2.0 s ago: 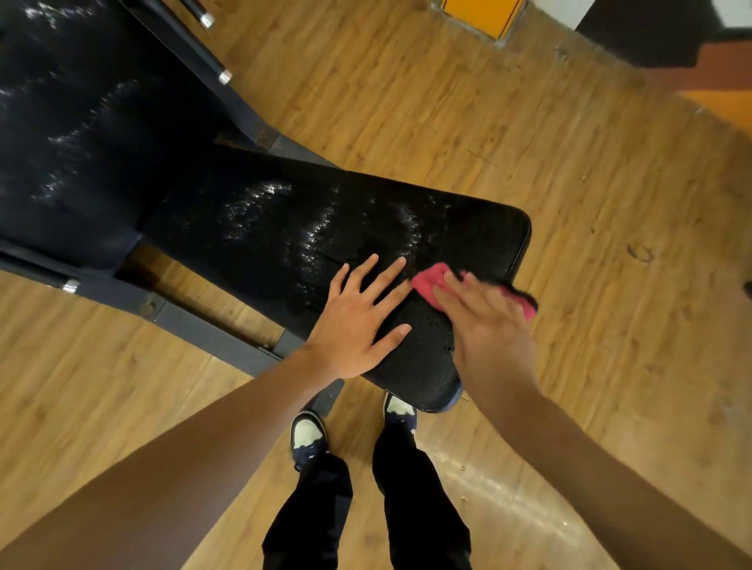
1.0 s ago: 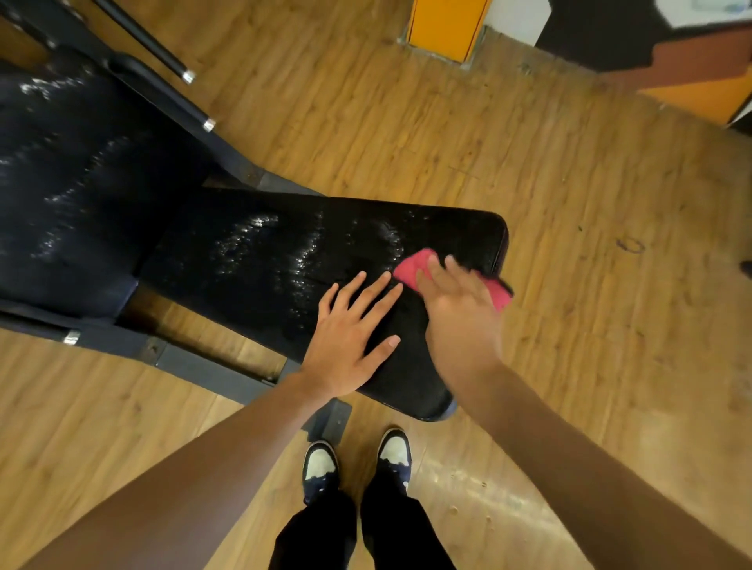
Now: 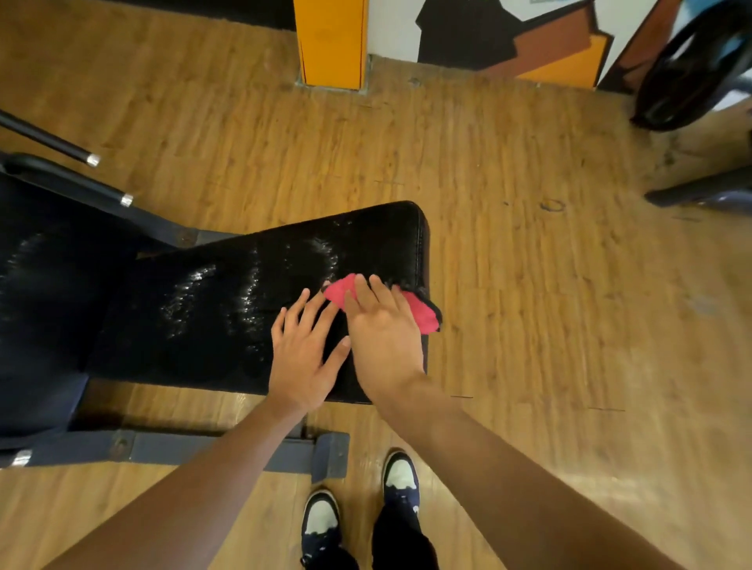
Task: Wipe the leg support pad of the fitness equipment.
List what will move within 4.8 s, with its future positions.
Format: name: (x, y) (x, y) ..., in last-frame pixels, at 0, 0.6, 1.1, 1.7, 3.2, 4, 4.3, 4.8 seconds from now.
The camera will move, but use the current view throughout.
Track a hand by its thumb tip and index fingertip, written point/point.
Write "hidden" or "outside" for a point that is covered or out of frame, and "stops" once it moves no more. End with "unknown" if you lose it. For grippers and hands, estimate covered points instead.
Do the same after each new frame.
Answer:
pink cloth with black trim: (381, 303) (394, 341) (394, 320) (383, 315) (395, 351) (395, 346) (397, 279) (393, 279)
left hand: (347, 329)/(337, 294) (344, 331)/(336, 291) (337, 332)/(335, 290) stops
right hand: (356, 319)/(355, 267) (412, 400)/(375, 339) (413, 371)/(371, 323) (404, 351)/(371, 306) (412, 386)/(368, 352) (418, 377)/(371, 345) (414, 298)/(379, 272) (348, 293)/(368, 278)

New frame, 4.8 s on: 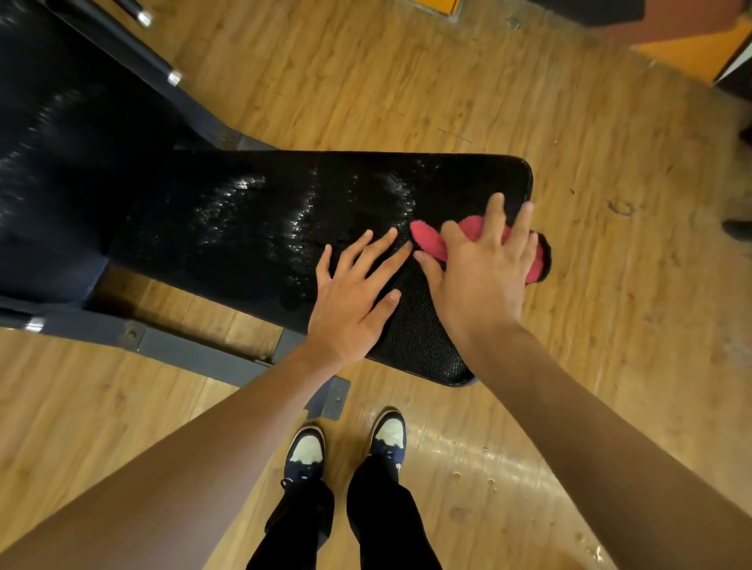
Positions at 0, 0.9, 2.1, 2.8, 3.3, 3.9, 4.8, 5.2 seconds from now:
pink cloth with black trim: (479, 247) (469, 252) (448, 209) (443, 248) (443, 210) (427, 161) (394, 154) (389, 178)
left hand: (397, 284)/(403, 242) (397, 284)/(402, 246) (388, 297)/(390, 250) (384, 303)/(386, 249) (350, 302)/(350, 249) stops
right hand: (424, 249)/(447, 238) (446, 278)/(431, 232) (461, 237)/(438, 193) (448, 273)/(429, 238) (447, 219)/(432, 201) (437, 172)/(416, 164) (396, 161)/(384, 159) (392, 185)/(377, 175)

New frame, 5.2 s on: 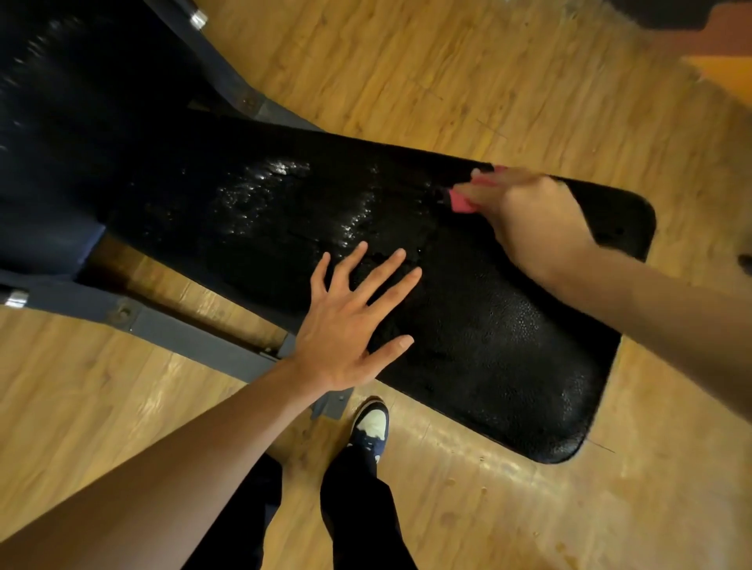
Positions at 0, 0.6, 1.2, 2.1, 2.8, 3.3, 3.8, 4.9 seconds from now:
pink cloth with black trim: (476, 194) (477, 242) (532, 434) (476, 412) (492, 333) (487, 312) (522, 258) (367, 156)
left hand: (410, 332)/(412, 271) (398, 317)/(410, 271) stops
right hand: (480, 204)/(460, 188) (494, 260)/(466, 240) (551, 449)/(494, 425) (497, 428)/(450, 408) (508, 350)/(468, 323) (504, 339)/(458, 308) (530, 275)/(503, 241) (381, 169)/(354, 152)

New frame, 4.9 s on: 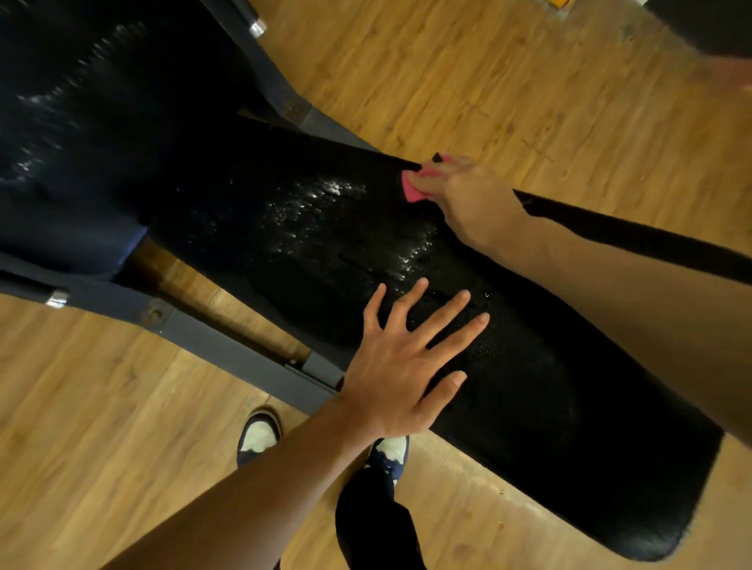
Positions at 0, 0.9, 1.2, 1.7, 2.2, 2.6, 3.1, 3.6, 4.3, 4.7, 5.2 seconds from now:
pink cloth with black trim: (428, 182) (535, 229) (389, 192) (519, 240) (481, 239) (393, 198) (491, 248) (418, 224) (416, 221) (476, 273) (479, 274)
left hand: (460, 366)/(475, 313) (457, 370)/(475, 315) (458, 371)/(476, 314) (459, 372)/(475, 315) (459, 368)/(473, 315) (458, 368)/(468, 316) (457, 367)/(468, 316) (459, 370)/(468, 319) (311, 263)/(314, 225) (321, 281)/(320, 231) (320, 279)/(318, 230)
right hand: (442, 197)/(414, 177) (543, 260)/(508, 221) (403, 204)/(377, 187) (528, 264)/(495, 234) (492, 254)/(463, 232) (400, 208)/(378, 195) (503, 270)/(466, 242) (431, 234)/(400, 211) (420, 236)/(400, 218) (482, 308)/(456, 268) (489, 304)/(459, 268)

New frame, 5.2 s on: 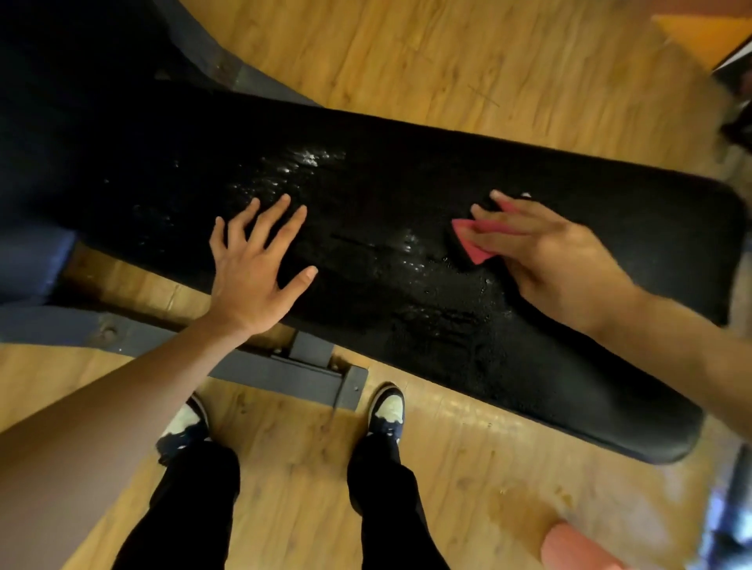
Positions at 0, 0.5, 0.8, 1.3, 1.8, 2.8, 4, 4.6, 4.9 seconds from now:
pink cloth with black trim: (488, 234) (364, 206) (504, 251) (447, 255) (357, 243) (548, 347) (440, 362) (357, 215) (469, 327)
right hand: (501, 263)/(466, 231) (370, 212)/(337, 192) (498, 271)/(474, 243) (461, 274)/(426, 248) (340, 254)/(300, 223) (545, 373)/(513, 335) (466, 386)/(424, 365) (361, 230)/(326, 197) (503, 367)/(451, 322)

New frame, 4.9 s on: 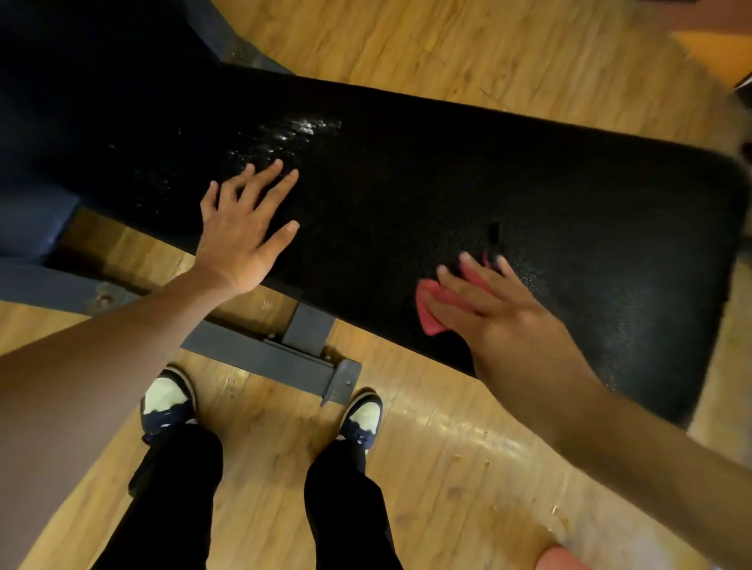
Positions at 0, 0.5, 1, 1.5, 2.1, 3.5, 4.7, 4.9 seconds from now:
pink cloth with black trim: (454, 297) (371, 166) (462, 287) (352, 129) (419, 169) (538, 267) (392, 164) (388, 165)
right hand: (487, 341)/(435, 290) (374, 191)/(351, 148) (469, 329)/(436, 279) (364, 149)/(341, 125) (427, 191)/(402, 149) (540, 290)/(510, 247) (392, 191)/(378, 158) (390, 195)/(378, 161)

